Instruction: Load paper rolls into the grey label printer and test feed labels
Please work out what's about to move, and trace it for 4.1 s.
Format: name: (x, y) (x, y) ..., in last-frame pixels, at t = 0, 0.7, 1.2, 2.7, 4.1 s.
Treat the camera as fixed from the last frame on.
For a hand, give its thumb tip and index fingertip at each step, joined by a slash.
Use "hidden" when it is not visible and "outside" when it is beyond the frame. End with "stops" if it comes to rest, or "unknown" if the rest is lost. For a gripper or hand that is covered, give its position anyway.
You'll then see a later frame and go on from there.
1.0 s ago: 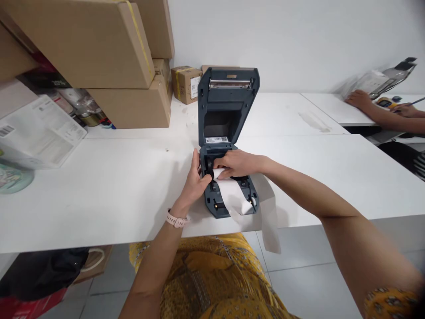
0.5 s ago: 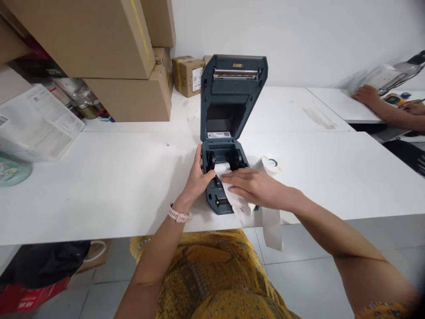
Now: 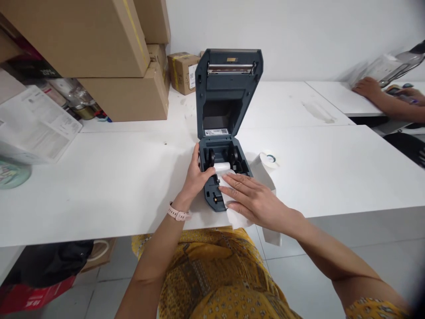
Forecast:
grey label printer: (222, 140) (224, 138) (227, 140) (233, 168) (232, 165)
left hand: (216, 166)/(200, 141) (217, 166)/(200, 142) (239, 213)/(242, 195) (229, 197)/(205, 171) (195, 188)/(197, 179)
right hand: (229, 203)/(219, 189) (229, 211)/(220, 194) (274, 34)/(252, 34) (253, 202)/(239, 188) (248, 188)/(238, 174)

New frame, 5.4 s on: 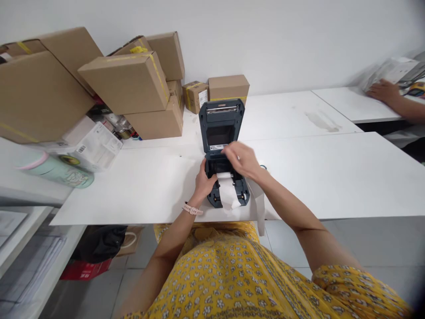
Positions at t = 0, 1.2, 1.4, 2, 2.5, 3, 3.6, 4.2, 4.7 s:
grey label printer: (224, 158) (223, 157) (223, 157) (223, 156) (224, 152) (224, 153) (224, 151) (223, 153) (226, 173)
small paper roll: (224, 177) (257, 139) (252, 146) (250, 149) stops
large white label roll: (262, 170) (262, 170) (262, 170) (259, 171) (231, 167) (222, 170) (223, 169) (223, 169) hidden
left hand: (217, 173)/(206, 157) (211, 176)/(205, 157) (212, 176)/(206, 157) (213, 174)/(206, 156) (214, 174)/(206, 157) (213, 174)/(205, 157) (211, 174)/(208, 159) (223, 192)/(204, 174) (206, 192)/(194, 173)
right hand: (229, 148)/(221, 149) (253, 140)/(256, 128) (247, 150)/(249, 141) (258, 182)/(255, 164) (236, 179)/(226, 160) (221, 179)/(214, 164) (220, 203)/(213, 185) (258, 99)/(253, 85) (246, 177)/(232, 174)

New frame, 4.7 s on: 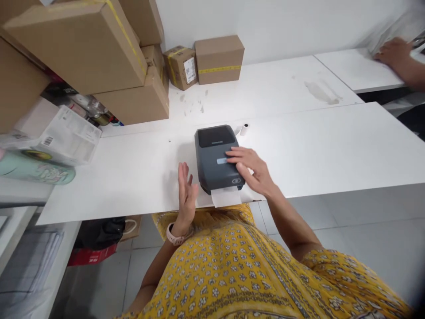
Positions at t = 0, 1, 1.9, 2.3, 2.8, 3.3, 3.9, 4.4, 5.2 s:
left hand: (198, 182)/(183, 161) (198, 186)/(198, 186) (228, 200)/(228, 217) (189, 181)/(194, 191) (197, 183)/(194, 164) (210, 187)/(196, 168) (206, 187)/(196, 168) (205, 188)/(193, 168) (201, 186)/(195, 169)
right hand: (240, 162)/(225, 160) (237, 173)/(237, 155) (237, 173)/(221, 169) (219, 178)/(218, 175) (240, 183)/(233, 163) (242, 178)/(242, 160) stops

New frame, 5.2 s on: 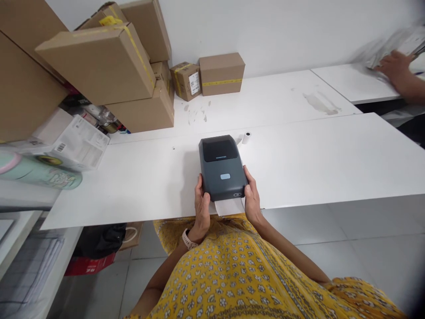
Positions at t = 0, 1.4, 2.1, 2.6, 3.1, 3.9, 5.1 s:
grey label printer: (222, 167) (219, 145) (219, 147) (219, 146) stops
small paper roll: (246, 138) (246, 138) (246, 138) (246, 138) (249, 134) (216, 169) (216, 171)
large white label roll: hidden (220, 161) (242, 155) (258, 159) stops
left hand: (205, 193)/(199, 176) (208, 169)/(199, 153) (208, 169)/(196, 150) (208, 170)/(199, 151) stops
right hand: (245, 185)/(245, 167) (230, 113)/(233, 92) (246, 172)/(232, 135) (258, 164)/(255, 147) (245, 132)/(247, 133) (215, 171)/(211, 164) (222, 186)/(212, 181)

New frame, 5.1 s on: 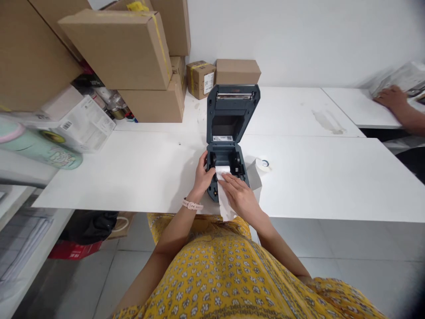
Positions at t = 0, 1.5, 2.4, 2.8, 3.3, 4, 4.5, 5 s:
grey label printer: (229, 144) (229, 146) (230, 168) (232, 168) (230, 168) (230, 167) (233, 167) (231, 150)
left hand: (213, 168)/(208, 151) (229, 195)/(203, 171) (222, 180)/(206, 161) (206, 191)/(205, 188) (240, 200)/(244, 215) (218, 206)/(217, 214) (207, 187)/(207, 170) (220, 165)/(208, 149)
right hand: (226, 187)/(216, 181) (272, 80)/(252, 84) (241, 183)/(235, 171) (246, 182)/(235, 171) (245, 182)/(233, 172) (232, 187)/(229, 183) (251, 193)/(256, 170) (252, 114)/(267, 81)

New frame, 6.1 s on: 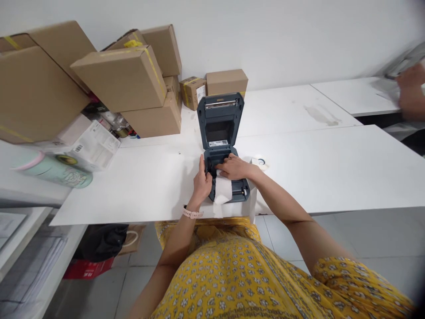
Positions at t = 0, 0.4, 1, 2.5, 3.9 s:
small paper roll: (222, 174) (273, 137) (242, 141) hidden hidden
large white label roll: (260, 166) (260, 166) (260, 166) hidden (221, 167)
right hand: (220, 173)/(216, 169) (287, 138)/(271, 118) (245, 144)/(241, 131) unknown

